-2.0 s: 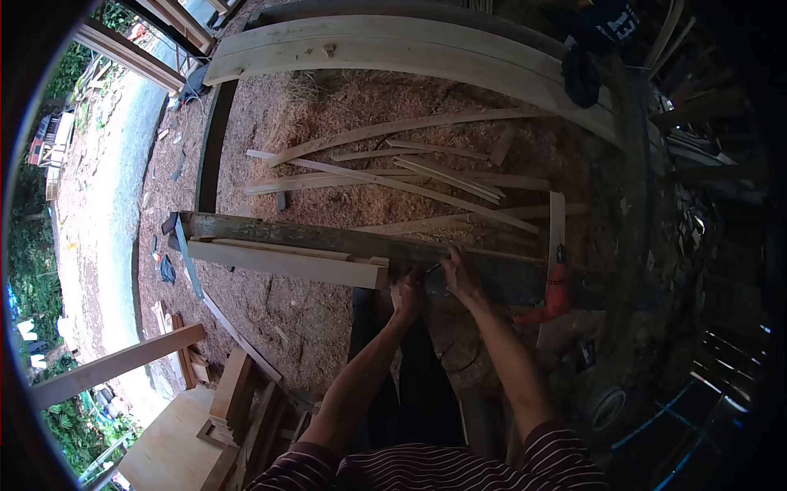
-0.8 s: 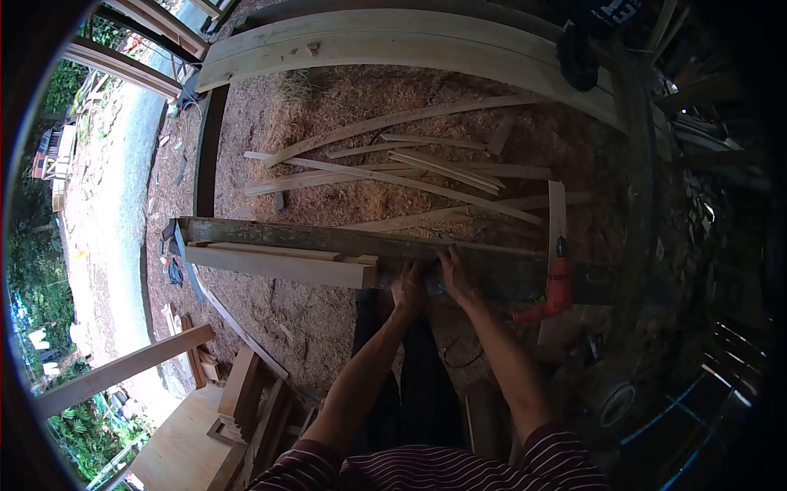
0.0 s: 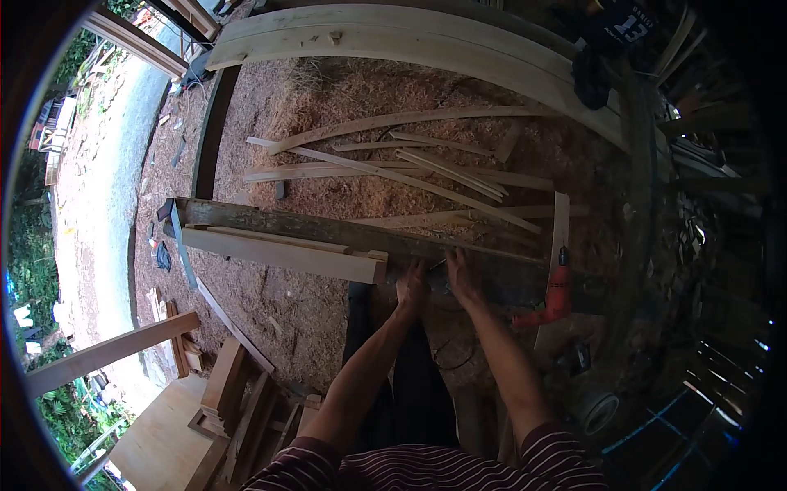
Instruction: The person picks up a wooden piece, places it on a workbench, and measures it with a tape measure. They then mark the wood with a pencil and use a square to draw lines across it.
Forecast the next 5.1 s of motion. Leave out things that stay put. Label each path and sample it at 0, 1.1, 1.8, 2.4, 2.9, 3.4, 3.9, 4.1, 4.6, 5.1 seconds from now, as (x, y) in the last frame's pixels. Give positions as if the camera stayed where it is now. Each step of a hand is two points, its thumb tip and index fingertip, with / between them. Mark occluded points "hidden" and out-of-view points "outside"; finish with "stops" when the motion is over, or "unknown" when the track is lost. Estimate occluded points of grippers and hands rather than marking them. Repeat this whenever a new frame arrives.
left hand: (421, 277)/(426, 263) (362, 331)/(360, 323) (225, 359)/(229, 355) (179, 292)/(182, 289) (163, 217)/(160, 217) (149, 210)/(154, 209) (174, 212)/(177, 206) (164, 211)/(170, 203) (169, 214)/(172, 204) (184, 246)/(182, 211)
right hand: (450, 261)/(450, 248) (428, 322)/(428, 310) (291, 310)/(296, 304) (227, 298)/(235, 288) (191, 270)/(201, 260) (183, 281)/(191, 270) (186, 281)/(197, 273) (184, 281)/(195, 270) (177, 291)/(190, 282) (182, 295)/(206, 287)

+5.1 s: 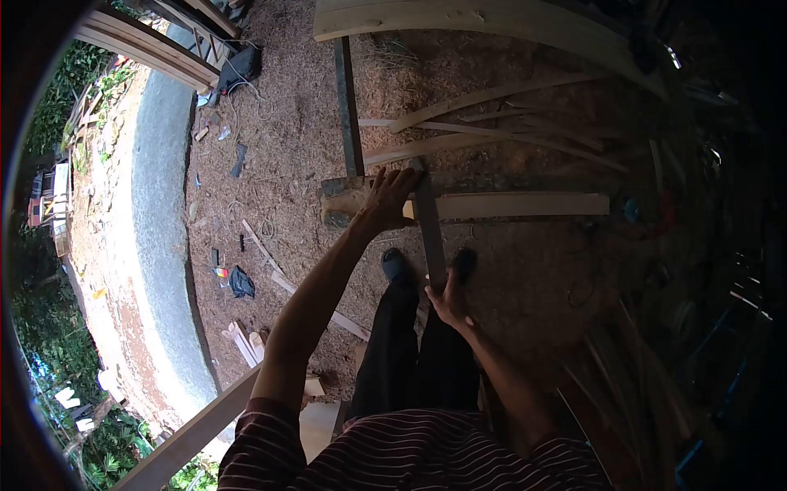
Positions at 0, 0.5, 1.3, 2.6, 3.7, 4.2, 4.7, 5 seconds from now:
metal try square with red handle: (429, 221) (428, 231) (429, 236) (429, 234) (370, 211) (379, 223) stops
left hand: (417, 222)/(420, 174) (419, 223)/(426, 181) (414, 220)/(427, 186) (413, 217)/(426, 183) (336, 204)/(337, 182) (350, 316)/(349, 314) (455, 283)/(447, 279) (556, 271)/(553, 265)
right hand: (426, 286)/(444, 268) (423, 286)/(437, 271) (440, 263)/(441, 230) (430, 258)/(442, 225) (389, 255)/(395, 227) (494, 311)/(492, 309) (541, 356)/(543, 358) (544, 366)/(548, 368)

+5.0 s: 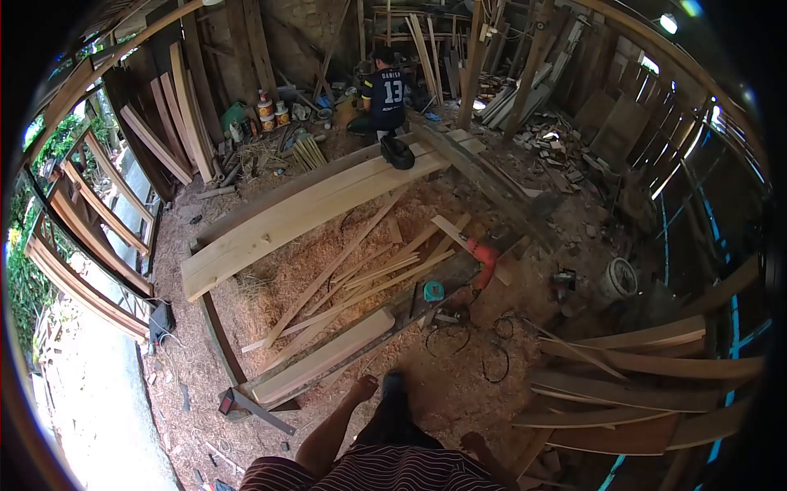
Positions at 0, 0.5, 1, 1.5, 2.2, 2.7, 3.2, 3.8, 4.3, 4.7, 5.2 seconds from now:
dark pencil: (413, 298) (413, 298) (413, 298) (413, 298) (411, 301) (417, 319) (376, 356) (322, 400) (248, 402) stops
left hand: (376, 384)/(375, 382) (415, 328)/(416, 329) (407, 306)/(408, 306) (414, 309)/(409, 303) (409, 313)/(404, 305) (416, 323)/(412, 325) (389, 376)/(383, 375) (337, 458)/(335, 456) (260, 451)/(261, 448) (230, 431)/(229, 428) (229, 412)/(225, 400)
right hand: (461, 448)/(467, 447) (477, 382)/(479, 383) (444, 294)/(446, 295) (440, 284)/(439, 285) (409, 287)/(406, 289) (423, 309)/(417, 309) (425, 335)/(422, 331) (325, 411)/(326, 401) (249, 410)/(254, 405) stops

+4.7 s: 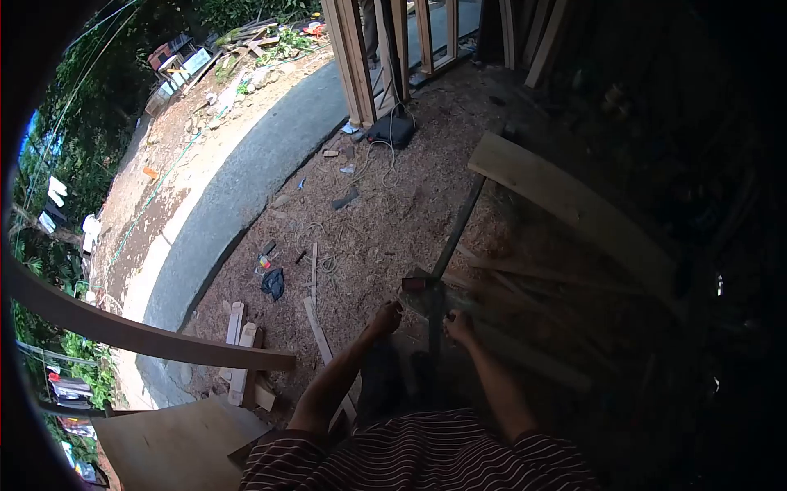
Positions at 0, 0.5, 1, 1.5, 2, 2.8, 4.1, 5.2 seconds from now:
metal try square with red handle: (437, 314) (429, 308) (420, 313) (450, 328) (459, 337) (466, 339) stops
dark pencil: (446, 309) (439, 310) (427, 302) (463, 326) (466, 353) (467, 358) stops
left hand: (400, 315)/(400, 310) (410, 293)/(421, 281) (402, 297)/(410, 294) (444, 305)/(446, 295) (452, 315)/(459, 307) (463, 322)/(482, 303) (468, 313)/(485, 305) (464, 332)/(489, 309)
right hand: (442, 318)/(445, 319) (432, 311)/(436, 312) (424, 307)/(426, 311) (457, 333)/(459, 334) (457, 361)/(465, 362) (457, 364)/(458, 368) stops

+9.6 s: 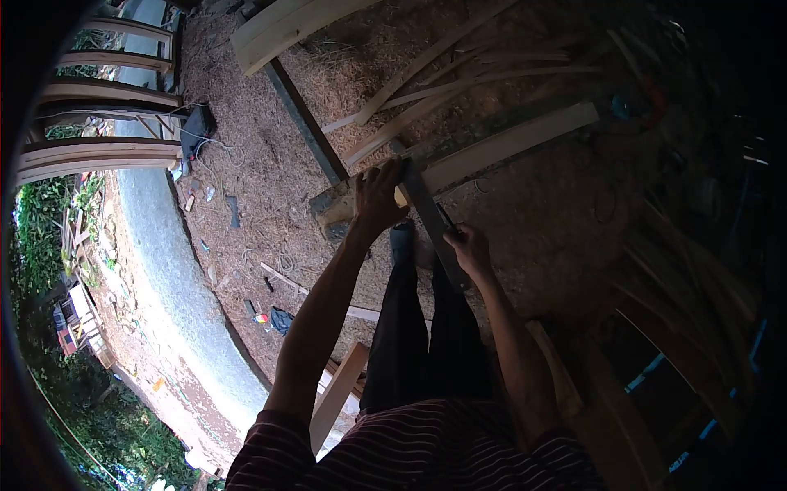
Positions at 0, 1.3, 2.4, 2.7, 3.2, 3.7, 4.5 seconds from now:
metal try square with red handle: (425, 207) (425, 208) (425, 206) (425, 206) (422, 207) (430, 203) (404, 181)
dark pencil: (446, 217) (447, 217) (447, 217) (446, 217) (445, 219) (454, 212) (473, 157)
left hand: (412, 202)/(400, 157) (406, 205)/(403, 162) (404, 203)/(403, 162) (404, 203)/(400, 158) (383, 183)/(394, 169) (392, 182)/(398, 165) (354, 186)/(360, 182)
right hand: (446, 233)/(450, 234) (444, 235)/(449, 235) (445, 236)/(450, 237) (446, 234)/(452, 236) (441, 234)/(448, 238) (451, 228)/(455, 231) (470, 187)/(486, 166)

